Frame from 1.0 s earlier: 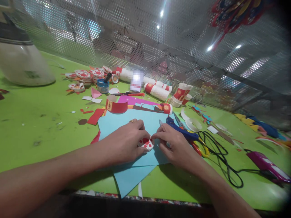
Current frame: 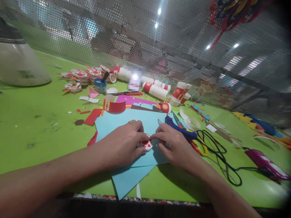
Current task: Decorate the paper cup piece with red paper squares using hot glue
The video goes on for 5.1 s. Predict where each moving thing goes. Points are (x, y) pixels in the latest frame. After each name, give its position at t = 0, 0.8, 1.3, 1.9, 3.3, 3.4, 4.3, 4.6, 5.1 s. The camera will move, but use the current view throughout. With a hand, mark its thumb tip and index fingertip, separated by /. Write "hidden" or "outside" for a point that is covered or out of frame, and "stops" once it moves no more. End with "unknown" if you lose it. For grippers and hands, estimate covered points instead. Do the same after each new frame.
translucent white pen: (164, 133) (164, 133) (164, 133) (166, 135) (180, 133) (178, 133) (175, 135) stops
right hand: (159, 141)/(150, 146) (161, 141)/(151, 144) (161, 140)/(152, 145) (178, 138)/(168, 139) (173, 136)/(169, 131) (172, 136)/(168, 132) (169, 139)/(166, 133) stops

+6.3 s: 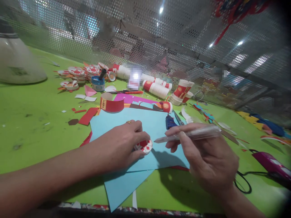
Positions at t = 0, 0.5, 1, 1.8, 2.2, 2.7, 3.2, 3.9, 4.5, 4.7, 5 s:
translucent white pen: (187, 135) (190, 134) (191, 135) (189, 136) (189, 136) (190, 136) (190, 133) (192, 131) (163, 125) stops
left hand: (145, 150)/(147, 147) (145, 149)/(147, 149) (145, 150)/(149, 147) (145, 150)/(149, 148) (146, 149)/(149, 148) (144, 150)/(146, 143) (143, 150)/(144, 144) (139, 150)/(151, 132) (139, 124)/(145, 114) (126, 95)/(130, 93) (93, 96)/(89, 100)
right hand: (179, 137)/(175, 131) (181, 135)/(178, 132) (181, 135)/(178, 133) (179, 136)/(176, 133) (180, 136)/(176, 133) (181, 135)/(178, 132) (180, 136)/(178, 130) (183, 129)/(178, 118) (158, 137)/(155, 126) (156, 140)/(155, 129) (157, 139)/(155, 127)

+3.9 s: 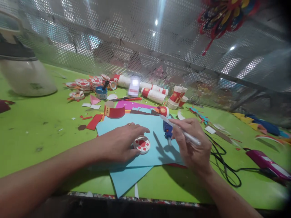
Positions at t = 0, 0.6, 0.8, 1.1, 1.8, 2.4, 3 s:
translucent white pen: (181, 130) (160, 130) stops
left hand: (139, 150)/(149, 134) (139, 127)/(143, 118) (127, 104)/(130, 101) (100, 105)/(97, 109) (115, 136)/(118, 138) (119, 144)/(122, 148) (120, 141)/(121, 147)
right hand: (174, 129)/(170, 120) (156, 138)/(153, 129) (154, 141)/(153, 132) (155, 140)/(153, 130) (157, 136)/(156, 127) (156, 138)/(155, 129) (156, 137)/(155, 130)

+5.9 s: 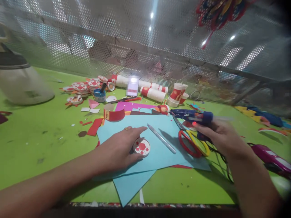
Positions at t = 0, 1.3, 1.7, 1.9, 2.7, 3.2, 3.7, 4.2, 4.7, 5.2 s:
blue hot glue gun: (195, 117) (171, 140) (170, 140) (170, 140) (168, 140) (167, 140) (159, 141) (146, 149) hidden (180, 129)
right hand: (191, 126)/(187, 127) (176, 149)/(182, 158) (176, 148)/(180, 158) (176, 149)/(178, 157) (176, 149)/(179, 157) (176, 148)/(177, 156) (174, 148)/(178, 157) (167, 148)/(171, 153) (194, 132)/(195, 138) (177, 126)/(178, 120)

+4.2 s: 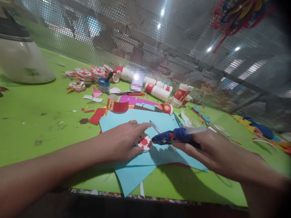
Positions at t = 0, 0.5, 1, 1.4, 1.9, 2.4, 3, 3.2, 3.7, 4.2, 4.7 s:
blue hot glue gun: (174, 136) (214, 123) (183, 126) (185, 129) stops
small red paper square: hidden hidden hidden (127, 143) hidden hidden (138, 136) (144, 139) (149, 140) (153, 137) (152, 140)
left hand: (142, 147)/(154, 128) (143, 147)/(153, 127) (143, 148)/(153, 125) (130, 114)/(131, 117) (125, 138)/(127, 144) (124, 139)/(125, 144) (132, 136)/(135, 139) (142, 141)/(144, 140) (148, 146)/(149, 142) (143, 134)/(144, 128) (147, 153)/(147, 131)
right hand: (173, 144)/(175, 150) (202, 131)/(201, 138) (179, 125)/(180, 120) (184, 129)/(185, 122) (160, 140)/(157, 145) (156, 141)/(154, 145) (155, 140)/(152, 145) (154, 140)/(151, 146) (149, 142)/(148, 146) (155, 137)/(153, 142) (155, 139)/(154, 143)

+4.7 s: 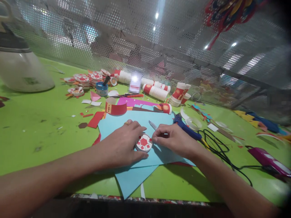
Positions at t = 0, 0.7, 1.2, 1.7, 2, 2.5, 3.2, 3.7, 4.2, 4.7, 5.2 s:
left hand: (147, 154)/(146, 132) (144, 151)/(141, 142) (145, 151)/(139, 145) (145, 151)/(139, 144) (144, 152)/(139, 145) (145, 152)/(139, 145) (148, 143)/(146, 136) (142, 136)/(146, 140) (144, 138)/(144, 143) stops
right hand: (154, 139)/(154, 144) (151, 139)/(151, 144) (152, 140)/(150, 144) (151, 139)/(150, 143) (152, 137)/(151, 142) (151, 138)/(151, 144) (150, 136)/(153, 143) (148, 136)/(152, 143) (149, 138)/(150, 145) (151, 136)/(151, 141) (150, 138)/(148, 143)

